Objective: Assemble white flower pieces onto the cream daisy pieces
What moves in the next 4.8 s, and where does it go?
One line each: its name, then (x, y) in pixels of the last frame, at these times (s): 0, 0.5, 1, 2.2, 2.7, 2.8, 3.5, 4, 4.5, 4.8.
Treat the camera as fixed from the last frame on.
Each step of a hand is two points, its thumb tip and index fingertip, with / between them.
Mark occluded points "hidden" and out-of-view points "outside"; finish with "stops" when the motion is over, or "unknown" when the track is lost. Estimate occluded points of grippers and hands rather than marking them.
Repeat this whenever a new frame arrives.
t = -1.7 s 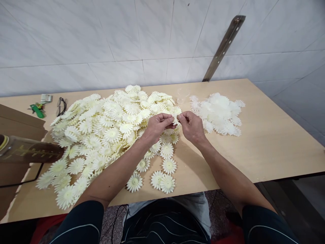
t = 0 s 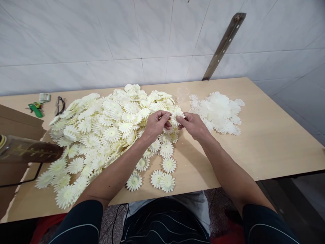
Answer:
thin white flower piece: hidden hidden hidden hidden hidden hidden hidden hidden (175, 116) (187, 109)
left hand: (175, 112)/(172, 117) (176, 111)/(173, 117) (179, 116)/(173, 120) (176, 114)/(171, 120) (178, 114)/(172, 120) (177, 113)/(170, 121) (174, 108)/(168, 120) (184, 121)/(172, 115) (179, 118)/(173, 118) (170, 117)/(168, 118)
right hand: (174, 115)/(179, 123) (171, 116)/(177, 124) (168, 119)/(180, 126) (175, 115)/(181, 124) (171, 119)/(180, 125) (171, 120)/(179, 126) (171, 120)/(172, 120) (175, 112)/(178, 120) (177, 111)/(180, 120) (188, 104)/(190, 114)

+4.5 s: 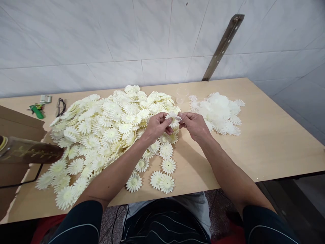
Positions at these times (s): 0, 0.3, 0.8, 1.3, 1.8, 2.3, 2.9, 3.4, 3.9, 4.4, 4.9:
thin white flower piece: (174, 117) (186, 110) (209, 107) hidden hidden hidden hidden hidden hidden hidden hidden
left hand: (178, 118)/(173, 119) (170, 118)/(167, 118) (171, 118)/(167, 116) (172, 116)/(171, 121) (177, 115)/(172, 122) (175, 115)/(171, 123) (176, 114)/(172, 118) (175, 111)/(171, 121) (176, 115)/(173, 119) (173, 116)/(170, 117) (175, 113)/(170, 118)
right hand: (176, 112)/(179, 120) (187, 104)/(189, 115) (201, 101)/(202, 105) (171, 120)/(171, 118) (174, 118)/(172, 118) (172, 121)/(170, 120) (171, 118)/(178, 124) (172, 115)/(180, 124) (170, 116)/(180, 126) (171, 116)/(176, 123) (170, 118)/(178, 129)

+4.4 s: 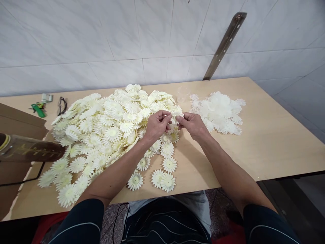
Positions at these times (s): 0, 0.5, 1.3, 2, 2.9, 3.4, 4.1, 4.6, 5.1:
cream daisy petal stack: (174, 119) (173, 122) (165, 114) (170, 122) (170, 123) (169, 124) (169, 122) (173, 125) (171, 120)
thin white flower piece: hidden hidden (177, 114) (175, 115) (177, 118) (177, 122) hidden hidden hidden
thin white flower piece: hidden hidden hidden hidden hidden hidden (175, 116) (177, 116) (189, 109)
left hand: (174, 115)/(172, 116) (177, 112)/(172, 117) (164, 107)/(164, 104) (176, 115)/(172, 118) (175, 111)/(172, 119) (174, 115)/(170, 118) (175, 115)/(168, 118) (175, 117)/(173, 119) (171, 117)/(170, 112)
right hand: (173, 115)/(177, 122) (171, 117)/(179, 128) (179, 118)/(181, 123) (177, 121)/(176, 121) (179, 112)/(182, 123) (172, 122)/(180, 127) (221, 96)/(226, 94) (176, 116)/(181, 123) (189, 105)/(194, 118)

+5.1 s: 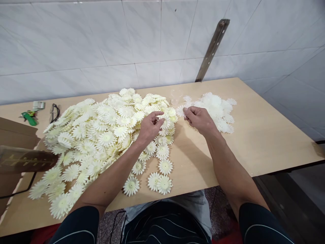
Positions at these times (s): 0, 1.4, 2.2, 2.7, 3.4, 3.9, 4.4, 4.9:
cream daisy petal stack: (165, 123) (167, 125) (167, 126) (166, 120) (166, 120) (160, 118) (157, 118) (160, 127)
left hand: (165, 119)/(164, 114) (169, 118)/(165, 121) (171, 116)/(166, 121) (166, 113)/(161, 120) (170, 112)/(162, 121) (160, 110)/(155, 118) (158, 115)/(154, 118) (169, 112)/(164, 122)
right hand: (181, 107)/(187, 119) (163, 120)/(176, 128) (164, 120)/(176, 128) (166, 123)/(171, 127) (168, 119)/(169, 116) (170, 120)/(172, 115) (173, 117)/(177, 116) (175, 118)/(169, 121)

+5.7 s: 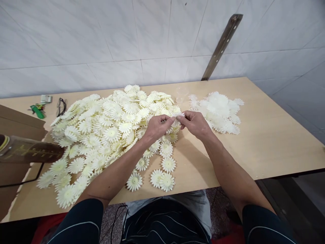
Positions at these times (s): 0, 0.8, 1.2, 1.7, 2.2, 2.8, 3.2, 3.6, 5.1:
thin white flower piece: (177, 117) (176, 120) (176, 117) (179, 118) (176, 121) (188, 111) (218, 104) hidden hidden
left hand: (178, 117)/(172, 125) (177, 116)/(172, 119) (172, 111)/(165, 121) (174, 121)/(175, 116) (174, 116)/(169, 119) (173, 116)/(170, 119) (176, 119)/(171, 122) (176, 119)/(173, 124) (176, 115)/(171, 120)
right hand: (173, 116)/(180, 123) (173, 119)/(178, 123) (175, 116)/(183, 124) (177, 116)/(183, 125) (175, 126)/(181, 127) (185, 109)/(189, 113) (210, 96)/(213, 98) (175, 117)/(181, 122) (170, 116)/(182, 125)

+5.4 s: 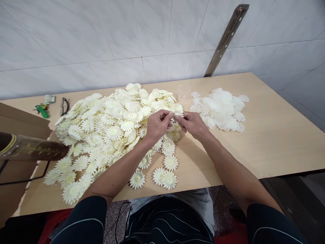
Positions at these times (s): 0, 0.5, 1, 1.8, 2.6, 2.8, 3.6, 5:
left hand: (177, 112)/(173, 116) (176, 113)/(174, 117) (172, 112)/(172, 117) (176, 112)/(172, 118) (171, 111)/(167, 120) (174, 113)/(170, 122) (178, 109)/(171, 118) (176, 114)/(174, 118)

